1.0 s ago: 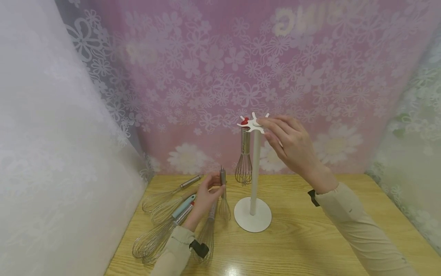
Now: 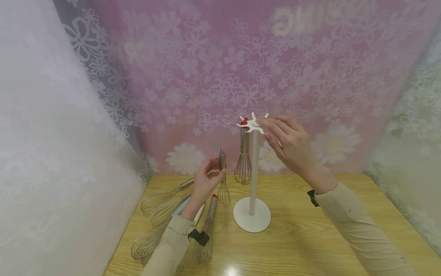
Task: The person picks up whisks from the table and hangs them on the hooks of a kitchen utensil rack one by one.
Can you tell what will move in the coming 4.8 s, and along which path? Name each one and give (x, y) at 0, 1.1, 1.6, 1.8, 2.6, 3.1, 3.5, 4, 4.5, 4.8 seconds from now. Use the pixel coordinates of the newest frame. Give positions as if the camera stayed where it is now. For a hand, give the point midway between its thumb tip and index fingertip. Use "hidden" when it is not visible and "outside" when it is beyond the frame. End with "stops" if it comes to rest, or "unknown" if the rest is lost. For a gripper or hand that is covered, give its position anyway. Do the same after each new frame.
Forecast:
small all-steel whisk: (223, 177) (230, 159) (232, 158) (232, 158) (237, 160) (240, 160) stops
left hand: (228, 164) (236, 147) (239, 143) (241, 143) (245, 145) (247, 146) (247, 145) (247, 146) (246, 148) (245, 149)

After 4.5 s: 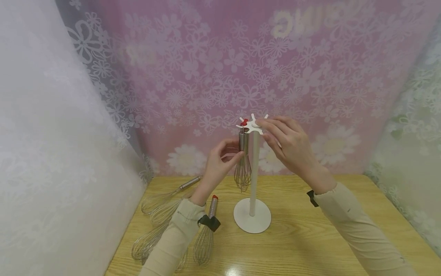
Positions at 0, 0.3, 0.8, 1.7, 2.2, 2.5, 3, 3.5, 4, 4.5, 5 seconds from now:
left hand: (246, 148) (245, 150) (236, 152) (222, 167) (219, 177) (218, 183) (216, 189) (218, 195) (218, 199) (219, 204) (221, 206)

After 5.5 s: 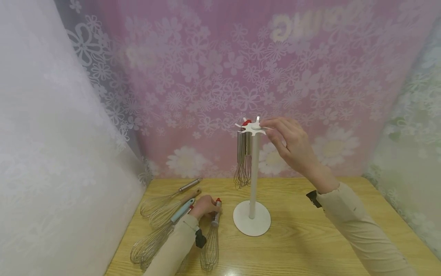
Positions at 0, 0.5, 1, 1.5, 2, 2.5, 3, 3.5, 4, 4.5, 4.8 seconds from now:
steel whisk with red cap: (213, 232) (212, 232) (211, 228) (210, 226) (212, 223) (213, 215) (213, 205) (216, 197) (216, 190) (218, 184) (219, 179)
left hand: (222, 211) (221, 209) (222, 202) (220, 197) (220, 194) (220, 187) (218, 178) (220, 171) (221, 169) (223, 163) (224, 157)

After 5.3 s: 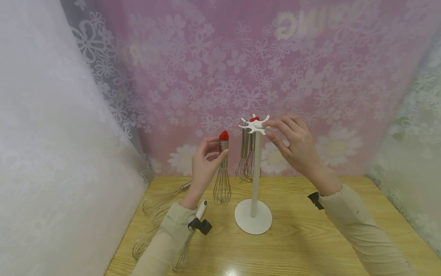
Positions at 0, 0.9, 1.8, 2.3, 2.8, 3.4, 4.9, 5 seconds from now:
steel whisk with red cap: (223, 168) (227, 159) (237, 162) (241, 162) stops
left hand: (230, 145) (238, 137) (247, 139) (249, 140) (251, 140) (250, 141) (246, 139) (243, 138)

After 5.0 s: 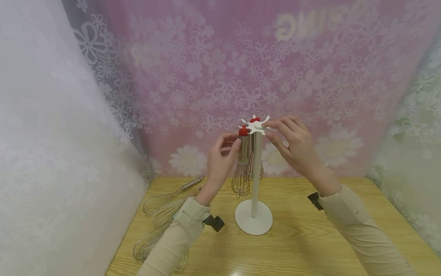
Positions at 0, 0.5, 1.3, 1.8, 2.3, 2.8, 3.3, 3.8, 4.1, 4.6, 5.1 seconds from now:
left hand: (244, 139) (233, 141) (222, 149) (216, 156) (210, 166) (209, 179) (208, 190) (207, 196) (207, 199) (207, 207) (208, 208)

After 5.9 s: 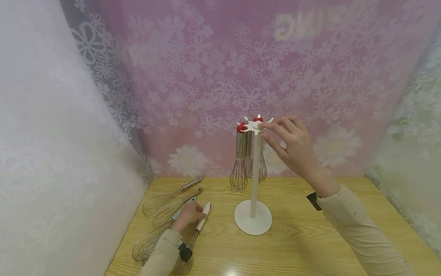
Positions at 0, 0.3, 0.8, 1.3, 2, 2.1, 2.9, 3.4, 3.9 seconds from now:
white-handled whisk: (196, 233) (196, 233) (196, 231) (195, 229) (196, 222) (197, 220) (201, 216) (203, 215) (204, 214)
left hand: (210, 213) (210, 213) (209, 209) (209, 205) (208, 196) (208, 196) (211, 191) (213, 190) (214, 189)

